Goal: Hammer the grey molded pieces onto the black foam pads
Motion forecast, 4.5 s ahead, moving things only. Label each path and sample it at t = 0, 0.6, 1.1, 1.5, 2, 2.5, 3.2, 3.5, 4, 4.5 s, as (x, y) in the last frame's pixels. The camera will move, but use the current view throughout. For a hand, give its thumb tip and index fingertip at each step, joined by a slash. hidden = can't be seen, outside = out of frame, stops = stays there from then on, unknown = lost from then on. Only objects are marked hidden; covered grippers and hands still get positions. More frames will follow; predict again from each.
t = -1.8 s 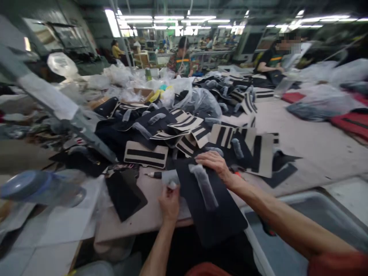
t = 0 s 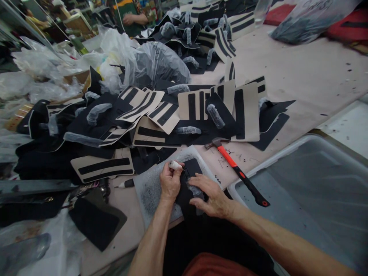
red and black claw hammer: (235, 167) (235, 167) (245, 176) (217, 184) (222, 170) (244, 190) (244, 190) (244, 190) (228, 163) (232, 161)
small white-wrapped punch tool: (176, 166) (180, 167) (185, 170) (183, 171) (183, 168) (183, 171) (154, 165) (175, 167) (177, 167) (183, 169)
black pad with grey handle: (193, 192) (197, 197) (198, 200) (198, 200) (198, 200) (199, 205) (194, 197) (196, 197) stops
left hand: (180, 166)/(180, 165) (185, 169)/(184, 166) (187, 174)/(189, 168) (186, 174)/(188, 169) (186, 174)/(188, 169) (188, 173)/(186, 169) (162, 167)/(157, 158) (182, 170)/(179, 165) (183, 169)/(182, 166) (187, 173)/(188, 170)
right hand: (192, 201)/(188, 185) (205, 189)/(200, 178) (232, 171)/(233, 171) (220, 179)/(228, 182) (225, 176)/(229, 177) (207, 198)/(191, 193) (189, 190)/(193, 180) (182, 190)/(187, 181) (227, 165)/(229, 161) (224, 167)/(224, 174)

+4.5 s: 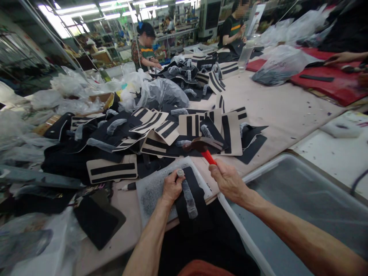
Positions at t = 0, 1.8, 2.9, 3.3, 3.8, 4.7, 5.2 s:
red and black claw hammer: (210, 159) (224, 180) (224, 180) (224, 180) (219, 172) (216, 154) (213, 166)
small white-wrapped punch tool: (180, 173) (164, 171) (159, 173) (179, 168) (181, 168) (183, 170) (184, 171)
black pad with grey handle: (191, 201) (177, 70) hidden hidden hidden hidden hidden
black pad with grey handle: (183, 146) (183, 146) (190, 196) (192, 198) stops
left hand: (183, 177)/(184, 174) (171, 171)/(169, 171) (165, 170)/(162, 168) (183, 170)/(181, 166) (184, 171)/(184, 167) (186, 174)/(189, 171) (185, 175)/(188, 172)
right hand: (208, 167)/(210, 175) (216, 44)/(222, 49) (186, 187)/(187, 176) (184, 191)/(187, 183) (218, 178)/(221, 175) (221, 166)/(222, 169) (217, 171)/(220, 175)

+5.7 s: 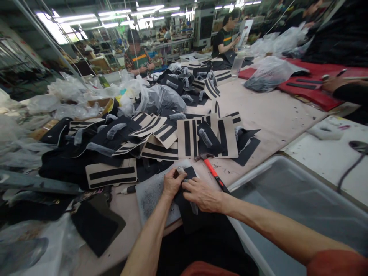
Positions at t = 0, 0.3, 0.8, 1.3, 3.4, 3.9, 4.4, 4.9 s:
small white-wrapped punch tool: (179, 170) (148, 157) (177, 170) (178, 170) (159, 170) (166, 173) (166, 172) (156, 175)
black pad with grey handle: (194, 202) (189, 185) (190, 200) (192, 200) hidden hidden hidden hidden
black pad with grey handle and striped beige back: (188, 138) (188, 138) (188, 138) (188, 138) (188, 138) (188, 138) (184, 137) (191, 192)
left hand: (185, 173)/(183, 172) (158, 158)/(153, 154) (181, 171)/(179, 167) (182, 172)/(181, 169) (167, 170)/(165, 170) (171, 173)/(169, 172) (170, 172)/(169, 172) (160, 173)/(156, 171)
right hand: (193, 198)/(188, 197) (192, 180)/(191, 177) (184, 189)/(187, 181) (215, 179)/(219, 176) unknown

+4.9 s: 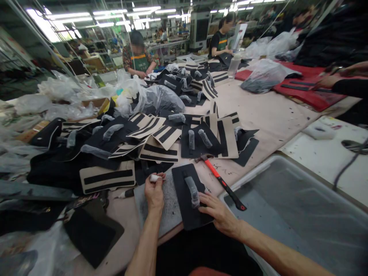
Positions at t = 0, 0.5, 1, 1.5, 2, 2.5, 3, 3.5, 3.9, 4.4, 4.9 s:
red and black claw hammer: (220, 179) (220, 179) (220, 179) (221, 173) (222, 166) (240, 122) (212, 167) (221, 178) (221, 178) (221, 178) (214, 171)
small white-wrapped punch tool: (155, 178) (176, 169) (178, 168) (179, 169) (184, 169) (183, 170) (184, 172) (171, 166) (156, 166) (180, 172) (182, 171)
left hand: (160, 176)/(155, 174) (182, 169)/(179, 166) (183, 170)/(181, 166) (183, 171)/(182, 167) (186, 173)/(187, 169) (185, 173)/(187, 170) (186, 174)/(186, 170) (179, 166)/(176, 166) (165, 166)/(161, 165) (184, 173)/(183, 170) (186, 174)/(186, 172)
right hand: (215, 216)/(197, 212) (216, 218)/(199, 215) (218, 205)/(206, 198) (222, 185)/(219, 177) (214, 163)/(215, 169) (224, 152)/(223, 156) (214, 170)/(215, 173) (192, 198)/(188, 196) (190, 190)/(190, 183) (192, 191)/(192, 180) (216, 177)/(216, 175)

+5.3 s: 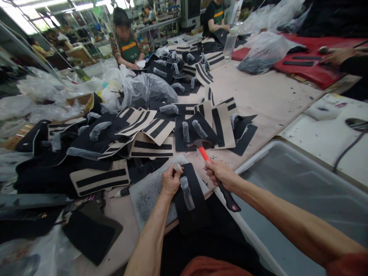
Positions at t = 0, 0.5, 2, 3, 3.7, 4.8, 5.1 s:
red and black claw hammer: (210, 166) (214, 135) (206, 177) (206, 177) (206, 177) (210, 179) (187, 172)
small white-wrapped punch tool: (178, 167) (179, 169) (157, 171) (157, 172) (163, 164) (172, 165) (171, 166)
black pad with grey handle and striped beige back: (189, 197) (189, 197) (123, 9) hidden hidden hidden hidden
black pad with grey handle: (202, 130) (202, 130) (202, 130) (185, 152) (182, 193) stops
left hand: (181, 171)/(182, 168) (182, 173)/(184, 169) (162, 171)/(160, 168) (161, 168)/(160, 166) (169, 165)/(167, 162) (174, 168)/(175, 164) (174, 169)/(175, 165)
right hand: (206, 161)/(207, 168) (219, 155)/(219, 161) outside/(184, 5) (182, 142)/(180, 129) (174, 188)/(177, 184) (205, 173)/(208, 176) (200, 169)/(205, 171)

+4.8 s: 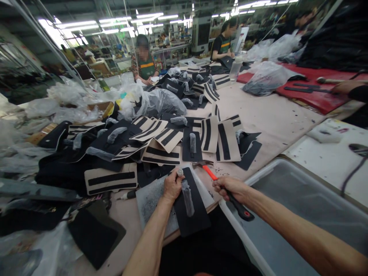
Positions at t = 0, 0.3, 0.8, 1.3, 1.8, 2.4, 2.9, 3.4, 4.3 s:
red and black claw hammer: (220, 185) (201, 175) (205, 174) (215, 177) (215, 177) (215, 177) (214, 173) (209, 161) (209, 171)
small white-wrapped punch tool: (180, 172) (179, 173) (179, 173) (178, 172) (158, 162) (171, 174) (174, 174) (179, 176) (179, 176)
black pad with grey handle: (190, 202) (190, 202) (190, 202) (190, 202) (185, 195) (189, 204) stops
left hand: (182, 175)/(183, 171) (182, 175)/(183, 172) (182, 176)/(183, 170) (182, 175)/(181, 171) (165, 161)/(162, 162) (177, 175)/(175, 172) (177, 175)/(178, 173) (181, 179)/(182, 176) (181, 180)/(181, 176)
right hand: (212, 182)/(215, 186) (209, 176)/(213, 179) (212, 180)/(217, 183) (197, 190)/(184, 182) (187, 189)/(186, 188) (179, 197)/(182, 188) (217, 179)/(219, 178) (210, 175)/(213, 181) (210, 177)/(210, 176)

